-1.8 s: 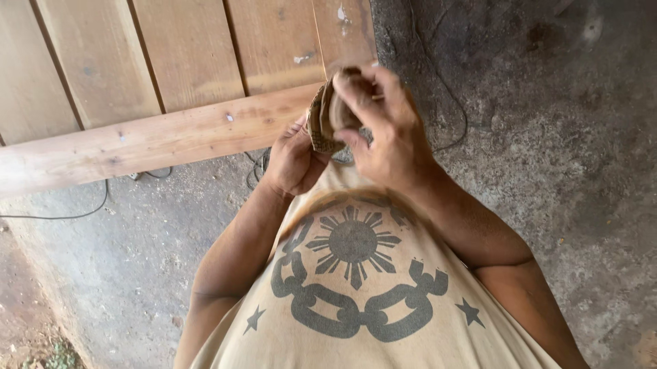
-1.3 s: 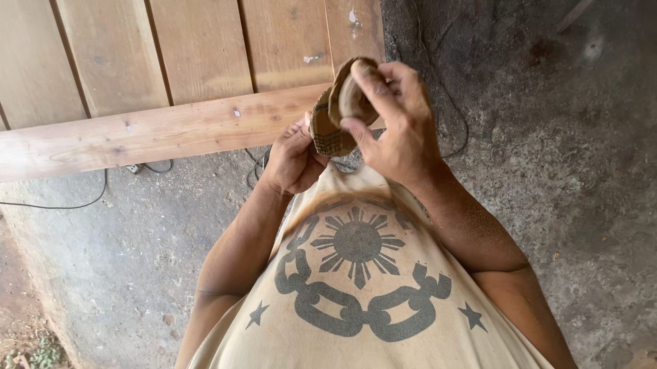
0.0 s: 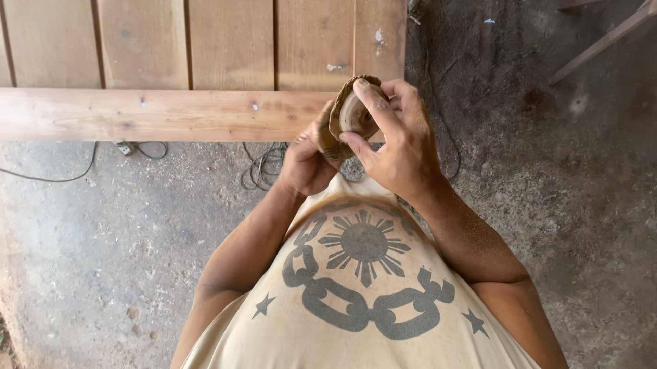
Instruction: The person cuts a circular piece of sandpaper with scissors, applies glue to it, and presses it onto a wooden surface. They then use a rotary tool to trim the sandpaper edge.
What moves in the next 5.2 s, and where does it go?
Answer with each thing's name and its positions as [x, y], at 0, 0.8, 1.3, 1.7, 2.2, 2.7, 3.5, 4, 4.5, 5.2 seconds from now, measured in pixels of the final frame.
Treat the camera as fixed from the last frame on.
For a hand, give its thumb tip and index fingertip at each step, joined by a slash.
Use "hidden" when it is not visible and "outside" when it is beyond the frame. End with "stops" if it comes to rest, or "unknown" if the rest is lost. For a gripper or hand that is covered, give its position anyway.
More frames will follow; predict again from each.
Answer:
round sandpaper disc: [331, 135] [366, 118] [370, 117] [375, 113] [377, 121] [351, 104] [188, 133] [136, 130] [91, 173] outside
round sanding backing pad: [356, 111] [385, 116] [379, 114] [390, 104] [403, 103] [367, 95] [185, 111] [135, 118] [112, 161] outside
left hand: [318, 127]/[345, 107] [364, 139]/[375, 112] [363, 117]/[373, 89] [370, 134]/[377, 91] [374, 154]/[396, 125] [345, 127]/[351, 85] [177, 143]/[175, 110] [136, 141]/[118, 121] [93, 182]/[68, 163] outside
right hand: [344, 139]/[363, 79] [393, 115]/[373, 100] [369, 132]/[388, 82] [388, 123]/[393, 82] [420, 98]/[394, 88] [359, 117]/[363, 75] [187, 131]/[176, 86] [137, 123]/[124, 105] [101, 152]/[101, 162] outside

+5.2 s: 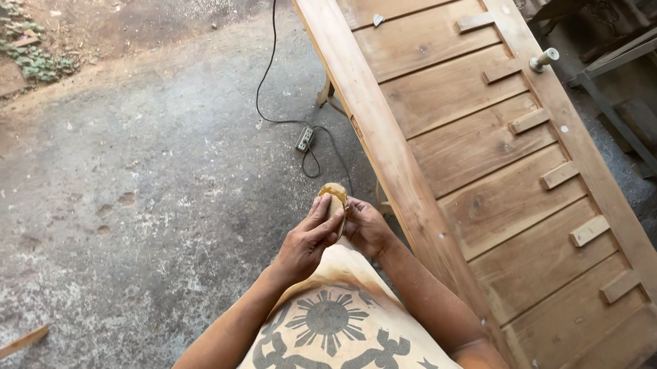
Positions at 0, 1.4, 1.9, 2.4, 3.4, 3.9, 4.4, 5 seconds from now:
round sandpaper disc: [332, 211] [358, 54] [369, 59] [388, 57] [388, 53] [382, 59] [386, 54] [381, 61]
round sanding backing pad: [336, 201] [384, 42] [396, 45] [418, 48] [418, 44] [412, 39] stops
left hand: [333, 234]/[341, 211] [347, 37]/[365, 56] [366, 42]/[378, 65] [383, 39]/[399, 59] [379, 35]/[396, 55] [377, 41]/[393, 59] [381, 38]/[394, 59] [379, 47]/[391, 65]
right hand: [349, 199]/[331, 199] [367, 53]/[394, 29] [379, 57]/[409, 33] [399, 57]/[429, 36] [398, 53]/[427, 30] [393, 49]/[423, 25] [395, 49]/[426, 29] [390, 49]/[419, 27]

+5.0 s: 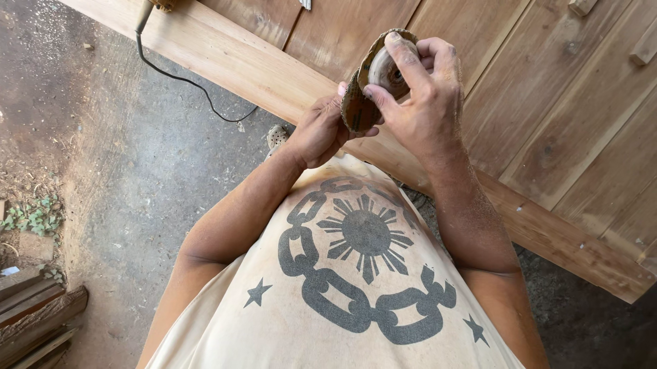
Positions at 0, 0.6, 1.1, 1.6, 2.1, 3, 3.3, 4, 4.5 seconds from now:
round sandpaper disc: [357, 104] [351, 98] [386, 86] [384, 74] [392, 98] [358, 61] [345, 83] [400, 96] [399, 103]
round sanding backing pad: [388, 68] [371, 84] [395, 82] [394, 75] [408, 95] [370, 51] [378, 49] [407, 101] [430, 115]
left hand: [342, 88]/[371, 94] [335, 82]/[367, 94] [373, 105]/[383, 70] [377, 93]/[387, 59] [378, 113]/[388, 81] [341, 58]/[363, 22] [323, 74]/[351, 50] [396, 130]/[422, 101] [395, 151]/[424, 108]
right hand: [365, 99]/[391, 47] [350, 108]/[374, 56] [399, 82]/[386, 61] [395, 84]/[387, 64] [420, 90]/[397, 74] [368, 72]/[374, 24] [358, 80]/[383, 18] [424, 88]/[398, 74] [459, 109]/[433, 92]

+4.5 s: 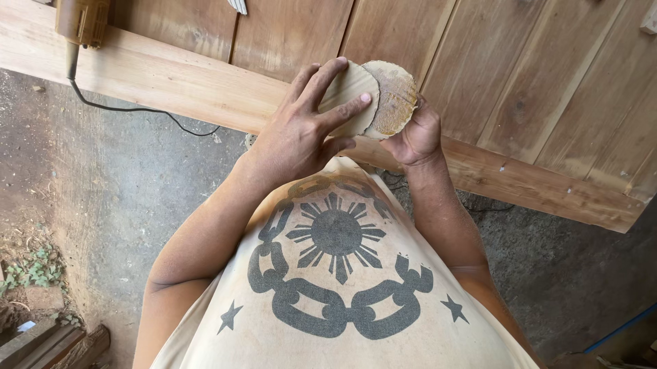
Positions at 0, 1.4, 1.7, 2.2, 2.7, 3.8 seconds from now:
round sandpaper disc: [347, 99] [352, 103] [345, 90] [324, 80] [337, 91] [345, 95]
round sanding backing pad: [386, 99] [376, 112] [376, 105] [386, 94] [379, 95] [381, 84]
left hand: [355, 146]/[371, 100] [353, 141]/[374, 91] [348, 132]/[366, 83] [337, 126]/[359, 78] [351, 134]/[356, 81] [348, 138]/[367, 95]
right hand: [413, 88]/[384, 76] [409, 91]/[362, 84] [405, 81]/[368, 77] [427, 71]/[379, 66] [418, 71]/[370, 66] [412, 67]/[371, 56]

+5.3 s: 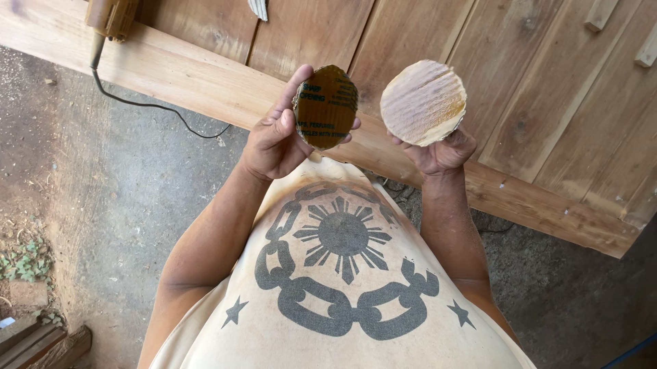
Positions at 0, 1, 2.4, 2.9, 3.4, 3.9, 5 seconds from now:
round sandpaper disc: [325, 107] [363, 105] [342, 101] [357, 98] [353, 103] [351, 92] [349, 102]
round sanding backing pad: [423, 103] [412, 108] [357, 95] [366, 92] [363, 95] [360, 82] [356, 100]
left hand: [286, 116]/[309, 63] [368, 147]/[378, 91] [329, 90]/[354, 69] [349, 103]/[360, 68] [348, 106]/[359, 73] [345, 112]/[352, 72] [347, 98]/[358, 67]
right hand: [454, 128]/[425, 85] [442, 128]/[414, 95] [354, 117]/[365, 67] [361, 117]/[381, 65] [356, 119]/[375, 70] [358, 101]/[364, 57] [365, 101]/[346, 86]

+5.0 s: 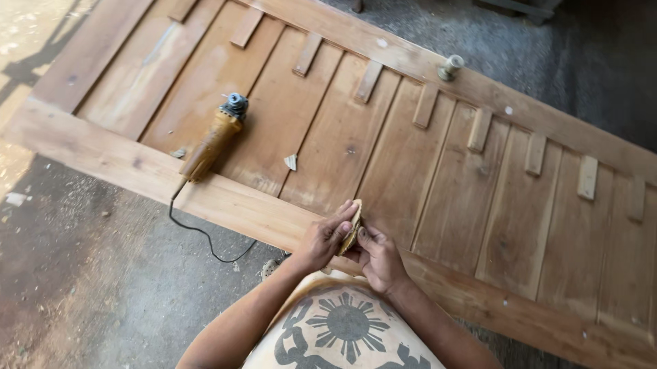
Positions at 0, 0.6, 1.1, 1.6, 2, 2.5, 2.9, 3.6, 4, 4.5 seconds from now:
round sandpaper disc: [350, 228] [347, 228] [369, 229] [357, 228] [326, 238] [325, 237] [329, 239] [319, 229] [299, 245] [310, 227]
round sanding backing pad: [356, 228] [359, 224] [368, 236] [381, 241] [390, 241] [347, 229] [356, 212] [333, 208] [307, 227] [351, 221]
left hand: [349, 225]/[356, 205] [341, 229]/[347, 213] [361, 244]/[375, 229] [361, 257]/[374, 231] [333, 256]/[336, 222] [314, 224]/[332, 211] [314, 227]/[332, 214] [305, 217]/[320, 201] [284, 229]/[304, 213] [298, 248]/[299, 211]
right hand: [363, 228]/[348, 218] [353, 233]/[367, 204] [368, 233]/[367, 213] [401, 242]/[385, 227] [416, 246]/[392, 220] [339, 245]/[341, 215] [338, 237]/[335, 212] [327, 229]/[316, 207] [312, 238]/[298, 217] [358, 218]/[349, 195]

